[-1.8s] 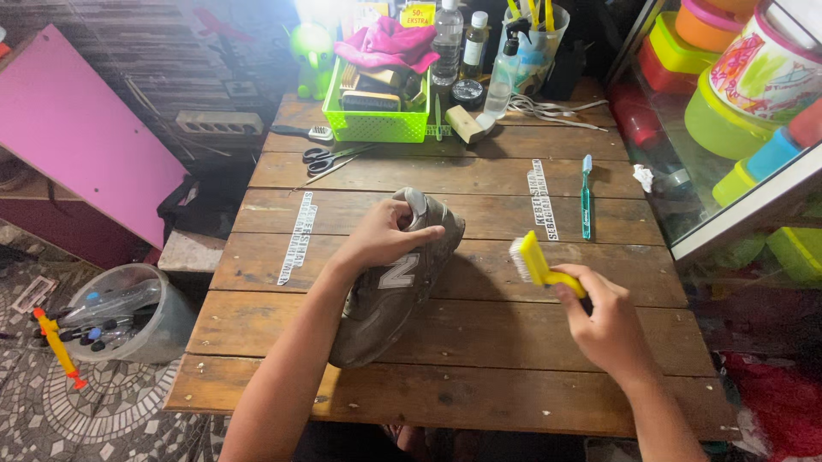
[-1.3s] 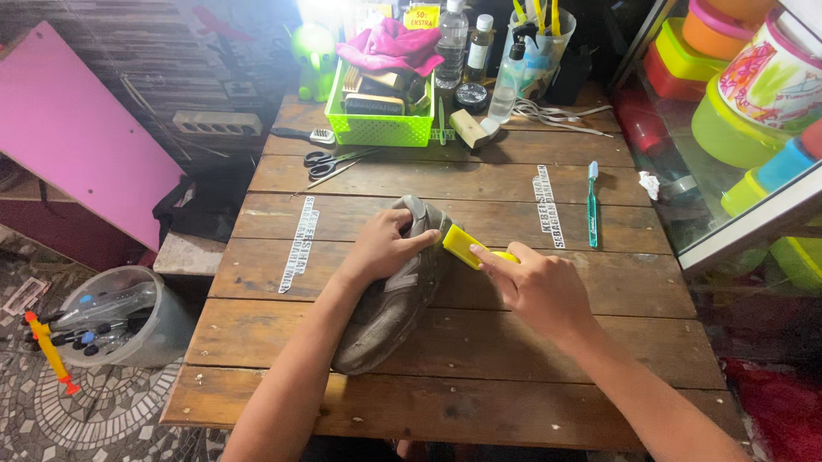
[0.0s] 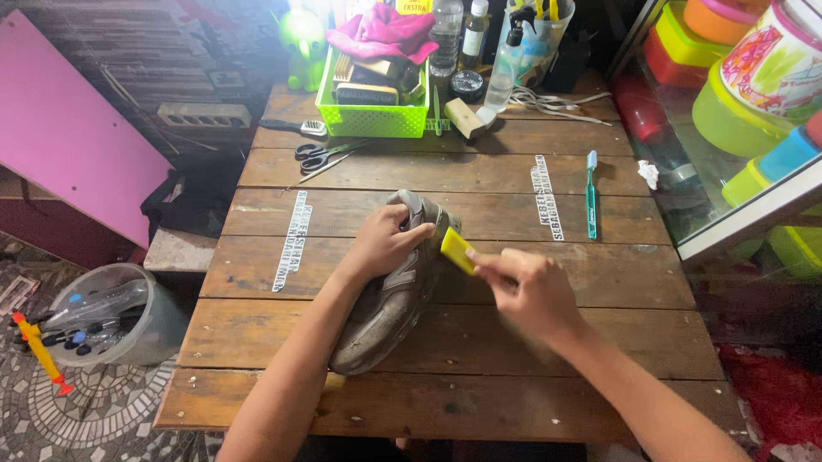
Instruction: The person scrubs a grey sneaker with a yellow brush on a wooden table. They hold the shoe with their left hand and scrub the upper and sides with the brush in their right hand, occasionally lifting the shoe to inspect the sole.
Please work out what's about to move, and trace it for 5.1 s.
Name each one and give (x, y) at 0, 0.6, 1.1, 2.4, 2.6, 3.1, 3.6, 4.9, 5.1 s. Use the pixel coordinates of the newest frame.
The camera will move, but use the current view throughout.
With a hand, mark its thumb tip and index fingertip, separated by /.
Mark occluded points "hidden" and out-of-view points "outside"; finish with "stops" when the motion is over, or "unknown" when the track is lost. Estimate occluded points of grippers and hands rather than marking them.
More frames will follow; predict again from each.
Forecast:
yellow scrub brush: (467, 257) (448, 292) (451, 305) (447, 311) (471, 241) (479, 249) (457, 301) (498, 227) (482, 275)
right hand: (475, 271)/(470, 266) (459, 299)/(441, 291) (462, 319)/(446, 311) (463, 315)/(437, 308) (482, 250)/(471, 239) (491, 259)/(484, 254) (470, 309)/(454, 303) (505, 238)/(501, 235) (497, 288)/(488, 285)

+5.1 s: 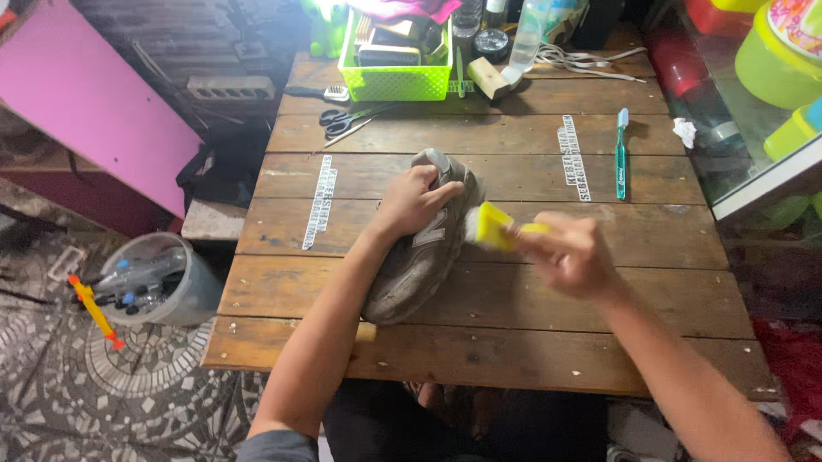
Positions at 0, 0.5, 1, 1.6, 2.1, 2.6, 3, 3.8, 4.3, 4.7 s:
grey sneaker: (423, 237) (421, 215) (203, 100) (230, 124) (310, 122) (438, 249) (435, 256) (435, 255) (428, 253) (436, 243)
yellow scrub brush: (505, 230) (576, 165) (614, 148) (642, 142) (655, 138) (566, 185) (515, 225) (508, 250) (503, 223) (512, 208)
left hand: (463, 185)/(430, 197) (464, 179)/(427, 183) (215, 30)/(198, 53) (229, 68)/(200, 72) (344, 55)/(292, 100) (463, 196)/(446, 218) (465, 203)/(463, 216) (471, 186)/(442, 205) (462, 187)/(436, 207) (466, 184)/(446, 202)
right hand: (520, 242)/(511, 239) (576, 179)/(575, 161) (608, 165)/(618, 147) (637, 159)/(648, 135) (650, 155)/(661, 132) (567, 203)/(571, 195) (525, 243)/(513, 231) (524, 255)/(511, 248) (514, 234)/(503, 220) (523, 228)/(519, 215)

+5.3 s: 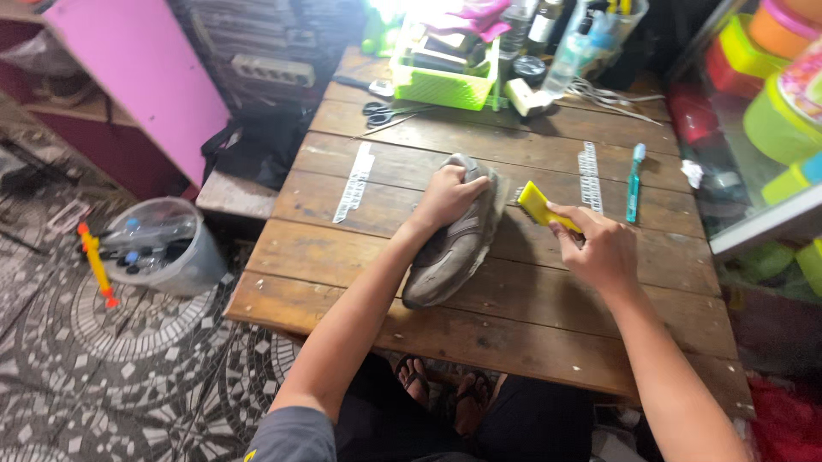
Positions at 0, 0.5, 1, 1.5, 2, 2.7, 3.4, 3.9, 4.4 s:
grey sneaker: (457, 232) (464, 240) (482, 217) (480, 214) (486, 217) (492, 218) (470, 217) (476, 216) (477, 218)
yellow scrub brush: (547, 212) (555, 201) (552, 215) (538, 186) (552, 233) (557, 232) (543, 178) (541, 201) (544, 188)
left hand: (492, 180)/(468, 196) (509, 188)/(478, 202) (509, 156)/(484, 174) (509, 154)/(489, 174) (519, 161)/(496, 180) (527, 164)/(502, 181) (494, 158)/(481, 179) (502, 158)/(486, 179) (508, 158)/(488, 179)
right hand: (553, 226)/(550, 214) (565, 218)/(560, 205) (560, 230)/(556, 220) (549, 201)/(541, 197) (562, 243)/(551, 239) (566, 243)/(563, 242) (552, 191)/(547, 186) (547, 211)/(542, 203) (553, 203)/(548, 198)

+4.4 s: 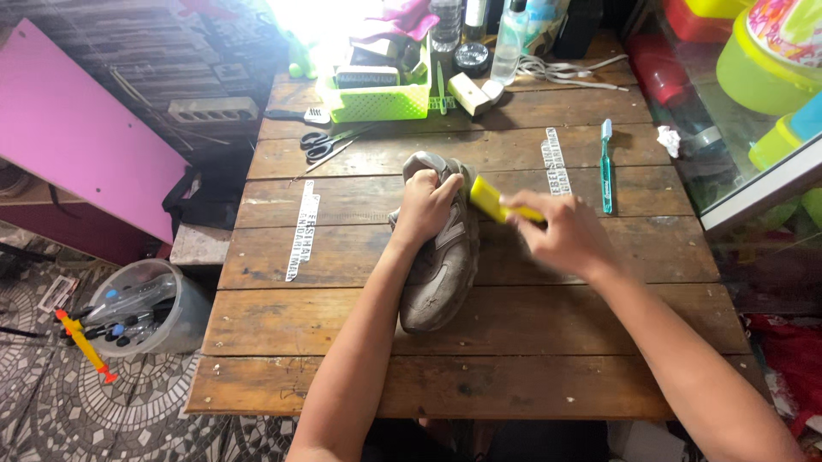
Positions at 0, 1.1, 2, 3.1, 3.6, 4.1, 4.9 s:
yellow scrub brush: (500, 205) (524, 173) (504, 232) (510, 217) (511, 213) (508, 229) (519, 250)
right hand: (512, 222)/(506, 216) (532, 184)/(529, 176) (515, 239)/(510, 237) (518, 221)/(515, 218) (520, 224)/(513, 218) (516, 240)/(508, 231) (530, 253)/(524, 252)

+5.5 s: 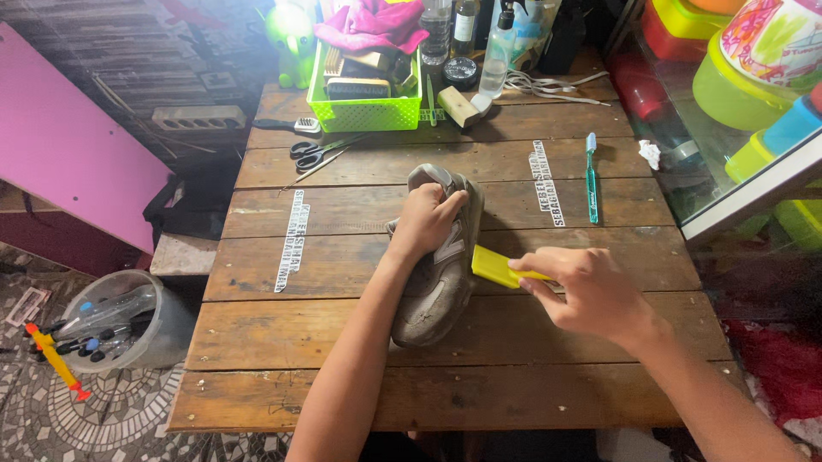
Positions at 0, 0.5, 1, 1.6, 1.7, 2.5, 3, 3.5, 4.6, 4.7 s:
yellow scrub brush: (507, 269) (507, 258) (515, 280) (506, 251) (509, 274) (514, 272) (516, 262) (530, 276) (505, 250) (504, 262)
right hand: (522, 278)/(520, 277) (519, 268)/(518, 265) (523, 289)/(521, 286) (519, 263)/(514, 260) (520, 289)/(517, 281) (525, 279)/(524, 272) (527, 269)/(528, 266) (545, 287)/(542, 280) (518, 258)/(515, 252) (514, 270)/(513, 265)

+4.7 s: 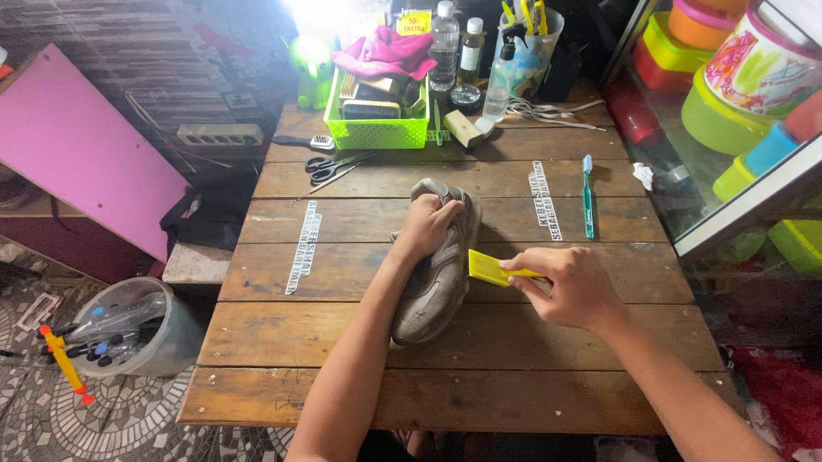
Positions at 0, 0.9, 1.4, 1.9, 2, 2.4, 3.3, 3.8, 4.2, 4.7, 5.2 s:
yellow scrub brush: (501, 269) (514, 267) (512, 271) (510, 301) (513, 264) (512, 271) (503, 280) (511, 251) (510, 275) (517, 231) (518, 210)
left hand: (462, 203)/(448, 223) (477, 212)/(454, 230) (476, 214)/(455, 232) (470, 208)/(451, 228) (474, 210)/(453, 229) (477, 212)/(455, 230) (473, 209)/(452, 228) (476, 211)/(453, 229) (474, 208)/(454, 226) (479, 213)/(459, 229) (473, 208)/(454, 231)
right hand: (510, 277)/(509, 272) (523, 275)/(520, 271) (522, 282)/(519, 278) (519, 305)/(518, 305) (523, 274)/(519, 271) (520, 276)/(515, 274) (508, 286)/(502, 279) (519, 262)/(515, 254) (514, 280)/(511, 273) (528, 244)/(524, 239) (527, 220)/(524, 216)

